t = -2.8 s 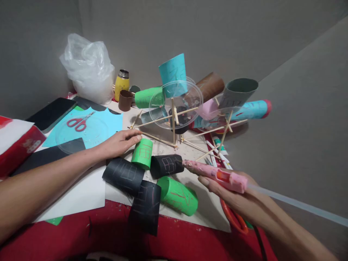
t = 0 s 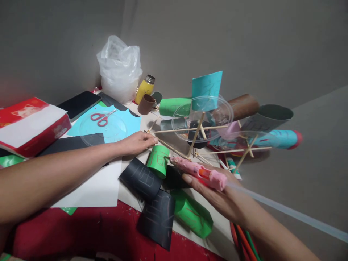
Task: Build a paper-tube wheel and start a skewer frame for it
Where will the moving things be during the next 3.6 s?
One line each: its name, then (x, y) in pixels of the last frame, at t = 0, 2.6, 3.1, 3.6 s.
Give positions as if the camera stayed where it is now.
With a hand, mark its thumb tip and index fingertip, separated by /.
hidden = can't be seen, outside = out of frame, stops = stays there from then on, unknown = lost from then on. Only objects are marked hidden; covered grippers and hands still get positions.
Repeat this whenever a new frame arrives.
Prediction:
pink hot glue gun: (200, 173) (197, 204) (200, 207) (204, 210)
left hand: (160, 140)/(159, 150) (159, 142)/(152, 150) stops
right hand: (184, 176)/(173, 163) (171, 207)/(185, 216) unknown

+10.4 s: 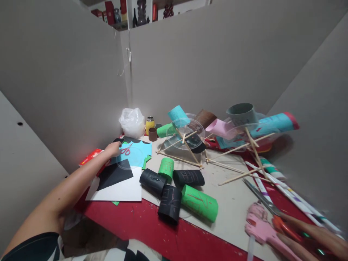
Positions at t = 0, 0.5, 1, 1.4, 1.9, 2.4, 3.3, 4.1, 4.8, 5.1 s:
clear round plastic lid: (128, 154) (131, 154) (154, 156) (181, 177) (186, 177) (183, 178) (182, 182) (178, 186) (178, 185) (178, 179)
left hand: (119, 153)/(122, 148) (121, 148)/(122, 141) (137, 150)/(138, 142) (159, 164)/(160, 156) (165, 165)/(165, 158) (167, 163)/(165, 161) (168, 165)/(166, 165) (166, 165)/(168, 166) (165, 164)/(167, 165) (168, 158)/(169, 152)

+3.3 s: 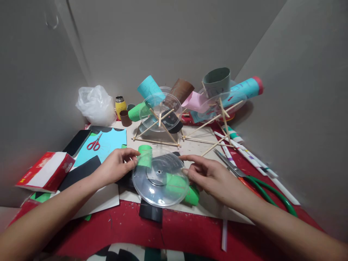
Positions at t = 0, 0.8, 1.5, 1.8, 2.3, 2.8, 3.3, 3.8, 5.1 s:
clear round plastic lid: (160, 176) (157, 182) (156, 179) (155, 176) (156, 178) (156, 179) (160, 179) (167, 181) (156, 187)
green and black paper-tube wheel: (158, 181) (158, 181) (158, 181) (158, 181) (158, 181) (158, 181) (158, 181) (158, 181) (152, 186)
left hand: (142, 160)/(141, 158) (141, 160)/(143, 159) (140, 157)/(142, 157) (141, 152)/(142, 142) (156, 195)/(155, 157) unknown
right hand: (182, 168)/(175, 162) (178, 170)/(173, 164) (180, 172)/(174, 165) (172, 177)/(166, 159) (162, 198)/(159, 164) (161, 198)/(158, 165) (204, 174)/(192, 140) (218, 164)/(203, 147) (168, 212)/(158, 190)

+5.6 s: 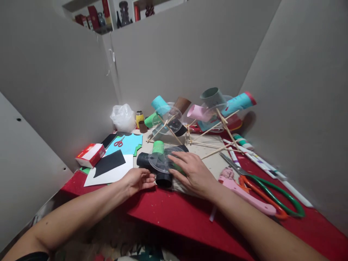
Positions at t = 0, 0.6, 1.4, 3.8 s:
clear round plastic lid: (165, 159) (171, 156) (156, 151) (168, 164)
green and black paper-tube wheel: (164, 165) (168, 161) (152, 154) (185, 170)
left hand: (149, 173)/(151, 172) (154, 169)/(156, 171) (148, 166)/(144, 162) (172, 176)/(163, 144)
right hand: (171, 169)/(168, 157) (187, 146)/(187, 142) (188, 154)/(187, 140) (205, 151)/(178, 146)

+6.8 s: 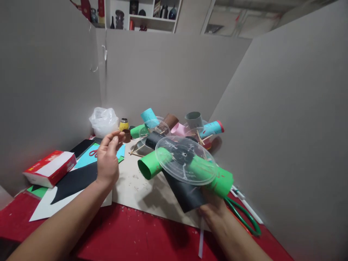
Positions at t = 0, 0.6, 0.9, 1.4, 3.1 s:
clear round plastic lid: hidden (180, 156) (176, 157) (175, 166) (170, 179)
green and black paper-tube wheel: hidden (177, 162) (174, 162) (172, 171) (162, 176)
left hand: (119, 138)/(121, 134) (162, 174)/(163, 170) (162, 172)/(162, 165) (163, 181)/(162, 170) (154, 207)/(150, 188)

